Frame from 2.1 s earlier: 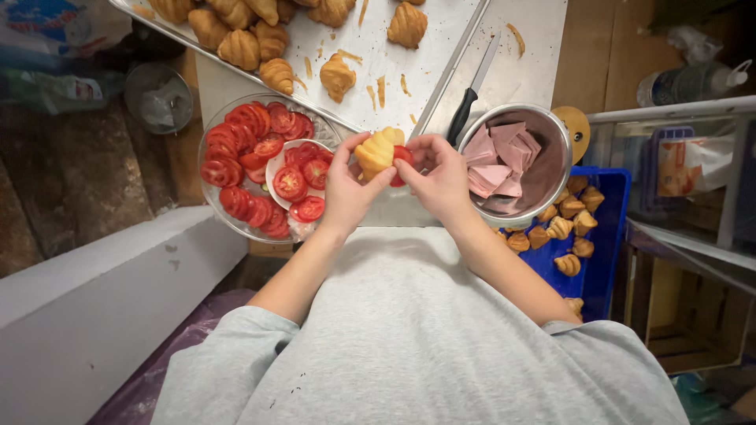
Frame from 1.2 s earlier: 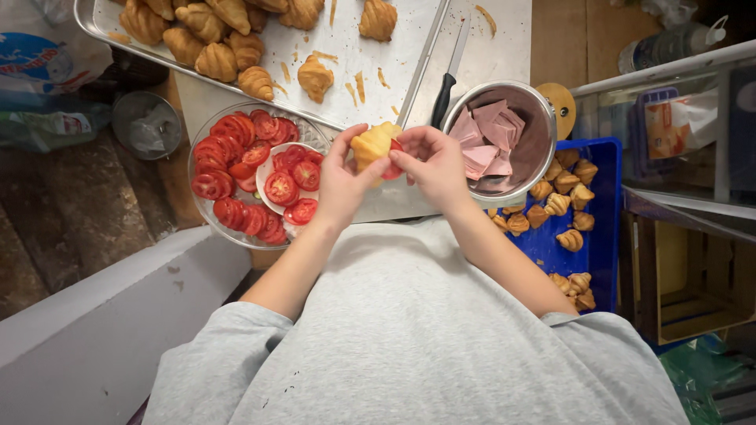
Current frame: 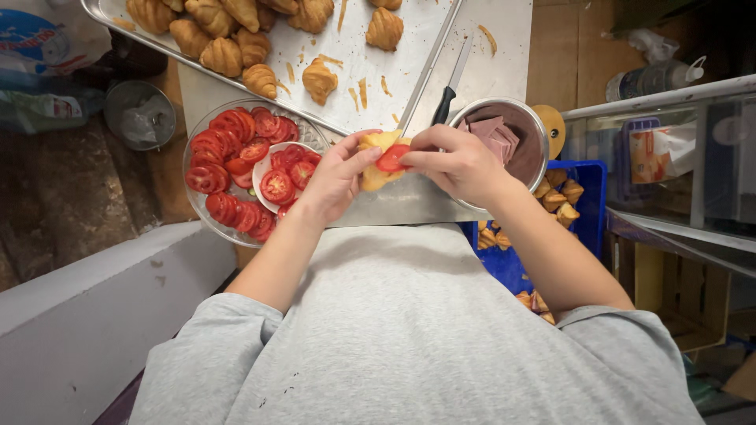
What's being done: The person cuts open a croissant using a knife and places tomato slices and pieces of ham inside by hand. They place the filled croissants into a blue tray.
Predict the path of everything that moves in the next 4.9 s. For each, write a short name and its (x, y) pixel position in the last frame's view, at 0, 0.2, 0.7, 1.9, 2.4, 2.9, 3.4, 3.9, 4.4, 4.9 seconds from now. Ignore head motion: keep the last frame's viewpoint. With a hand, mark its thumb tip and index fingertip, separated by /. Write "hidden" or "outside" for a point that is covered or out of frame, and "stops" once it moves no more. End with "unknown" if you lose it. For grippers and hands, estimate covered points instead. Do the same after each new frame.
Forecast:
mini croissant: (378, 157) (381, 160) (379, 161) (373, 158) (372, 147) (369, 148) (378, 152) (395, 151) (408, 149) (513, 207)
tomato slice: (393, 158) (389, 169) (390, 169) (384, 160) (390, 157) (396, 153) (402, 149) (417, 153) (433, 156) hidden
piece of ham: hidden hidden hidden (456, 140) (389, 162) (387, 157) hidden hidden hidden hidden
left hand: (376, 150)/(382, 132) (380, 151)/(390, 137) (377, 146)/(392, 141) (368, 147)/(370, 134) (382, 156)/(365, 130) (378, 156)/(362, 129) (398, 176)/(365, 120) (408, 180)/(384, 120) (414, 176)/(407, 118) (518, 223)/(571, 197)
right hand: (415, 166)/(404, 160) (416, 171)/(402, 170) (408, 186)/(394, 171) (471, 144)/(474, 136) (396, 153)/(399, 155) (391, 154)/(382, 147) (392, 154)/(383, 141) (419, 146)/(398, 145) (417, 162)/(408, 145) (541, 216)/(542, 202)

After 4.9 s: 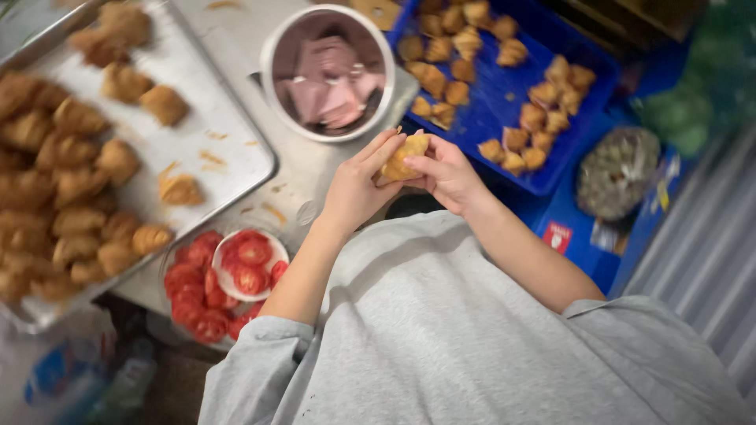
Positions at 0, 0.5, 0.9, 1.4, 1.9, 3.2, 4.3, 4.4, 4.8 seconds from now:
mini croissant: (404, 159) (504, 140) (543, 97) (541, 82) (534, 96) (534, 96) (534, 96) hidden hidden
mini croissant: (510, 52) (510, 52) (510, 52) (510, 52) (515, 79) (359, 225) (306, 323) (279, 336) (230, 352)
left hand: (402, 183)/(402, 133) (537, 141)/(551, 82) (519, 132)/(514, 108) (512, 131)/(505, 117) (500, 125)/(491, 111) (353, 255)/(334, 218) (270, 361)/(277, 336) (244, 378)/(249, 353) (193, 410)/(199, 373)
right hand: (412, 156)/(406, 143) (530, 131)/(531, 118) (567, 89)/(560, 93) (560, 74)/(550, 78) (517, 69)/(543, 65) (372, 259)/(343, 225) (335, 201)/(331, 194) (334, 201)/(331, 196) (278, 290)/(270, 282)

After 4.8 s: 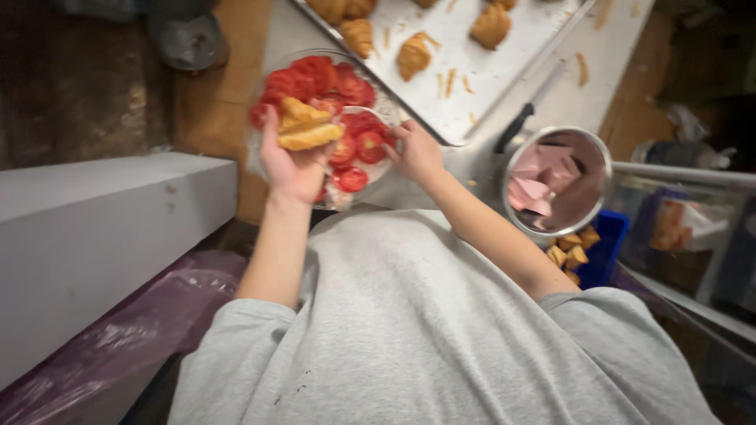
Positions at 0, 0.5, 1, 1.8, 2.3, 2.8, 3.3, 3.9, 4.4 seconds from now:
mini croissant: (307, 125) (300, 128) (302, 124) (297, 125) (331, 126) (362, 146) (372, 138) (397, 168) (430, 176)
tomato slice: hidden (383, 145) (383, 145) (368, 146) (375, 133) (355, 152) (371, 149) (400, 177) (436, 184)
left hand: (268, 109)/(305, 101) (260, 113)/(291, 102) (266, 108)/(296, 101) (257, 109)/(286, 100) (297, 107)/(326, 108) (329, 123)/(363, 123) (365, 140)/(372, 106) (392, 166)/(391, 134) (431, 172)/(433, 141)
right hand: (386, 148)/(388, 137) (387, 148)/(391, 139) (402, 138)/(413, 120) (378, 155)/(380, 150) (392, 145)/(389, 134) (370, 161)/(363, 146) (387, 159)/(385, 146) (519, 178)/(522, 169) (503, 204)/(502, 200)

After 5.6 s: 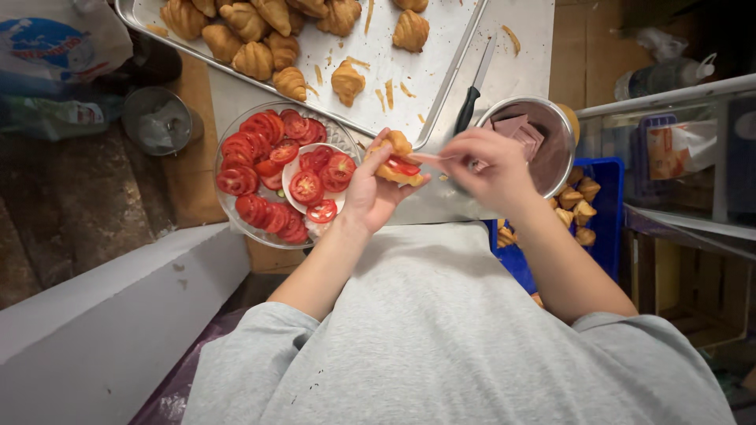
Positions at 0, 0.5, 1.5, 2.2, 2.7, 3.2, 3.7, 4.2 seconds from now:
mini croissant: (399, 161) (382, 156) (395, 146) (406, 170) (383, 174) (535, 170) (681, 296) (605, 275)
tomato slice: (402, 166) (385, 164) (392, 162) (397, 172) (489, 211) (562, 242) (621, 267) (582, 255)
piece of ham: (428, 159) (381, 156) (389, 152) (407, 172) (389, 183) (506, 181) hidden hidden
left hand: (383, 148)/(387, 129) (350, 141)/(375, 125) (397, 163)/(383, 121) (400, 167)/(411, 130) (374, 181)/(390, 139) (505, 140)/(525, 154) (627, 286)/(616, 277) (582, 265)/(578, 254)
right hand: (450, 166)/(448, 158) (401, 167)/(395, 157) (410, 166)/(393, 150) (413, 168)/(405, 136) (396, 210)/(385, 151) (494, 195)/(551, 144) (601, 289)/(665, 284) (563, 342)/(588, 356)

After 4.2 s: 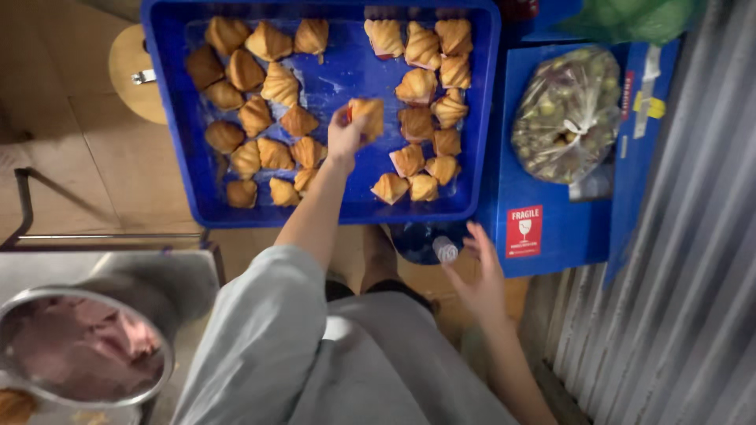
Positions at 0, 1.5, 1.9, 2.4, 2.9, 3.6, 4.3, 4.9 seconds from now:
mini croissant: (366, 118) (375, 134) stops
left hand: (364, 120)/(354, 111) outside outside outside outside outside outside outside
right hand: (444, 264)/(478, 224) (159, 417)/(148, 405) (74, 414)/(49, 396) (100, 408)/(61, 396) outside/(60, 418) outside outside outside

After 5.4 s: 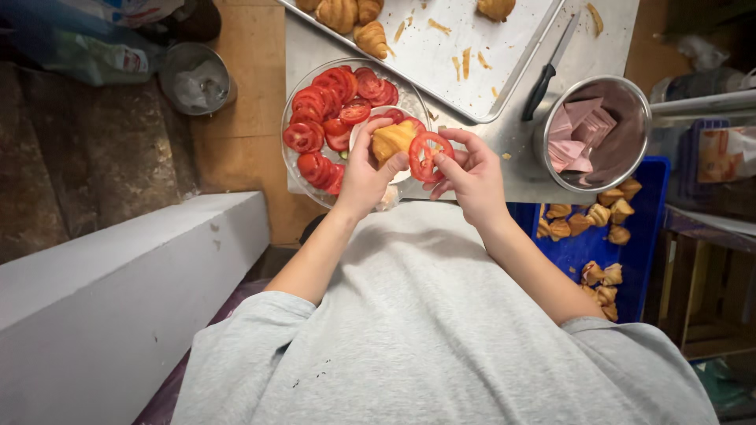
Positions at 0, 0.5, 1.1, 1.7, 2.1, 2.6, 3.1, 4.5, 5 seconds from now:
mini croissant: (393, 141) (391, 143) (384, 145) (397, 141) (415, 147) (408, 149) (395, 135) (411, 102) (410, 102)
tomato slice with holes: (430, 157) (429, 143) (418, 147) (460, 125) (439, 125) (450, 127) (488, 90) (495, 74) (495, 74)
black-handled knife: (550, 67) (550, 67) (550, 67) (550, 67) (550, 67) (550, 67) (550, 67) (443, 149) (439, 150)
left hand: (405, 156)/(391, 121) (392, 145)/(389, 123) (375, 135)/(383, 122) (373, 128)/(394, 120) (408, 146)/(412, 121) (386, 141)/(398, 126) (378, 115)/(400, 110) (385, 77)/(408, 67) (380, 78)/(407, 68)
right hand: (438, 154)/(439, 132) (440, 147)/(434, 135) (425, 159)/(421, 139) (469, 133)/(463, 120) (428, 151)/(433, 117) (449, 146)/(450, 125) (506, 100)/(518, 82) (446, 170)/(438, 180) (442, 172)/(436, 183)

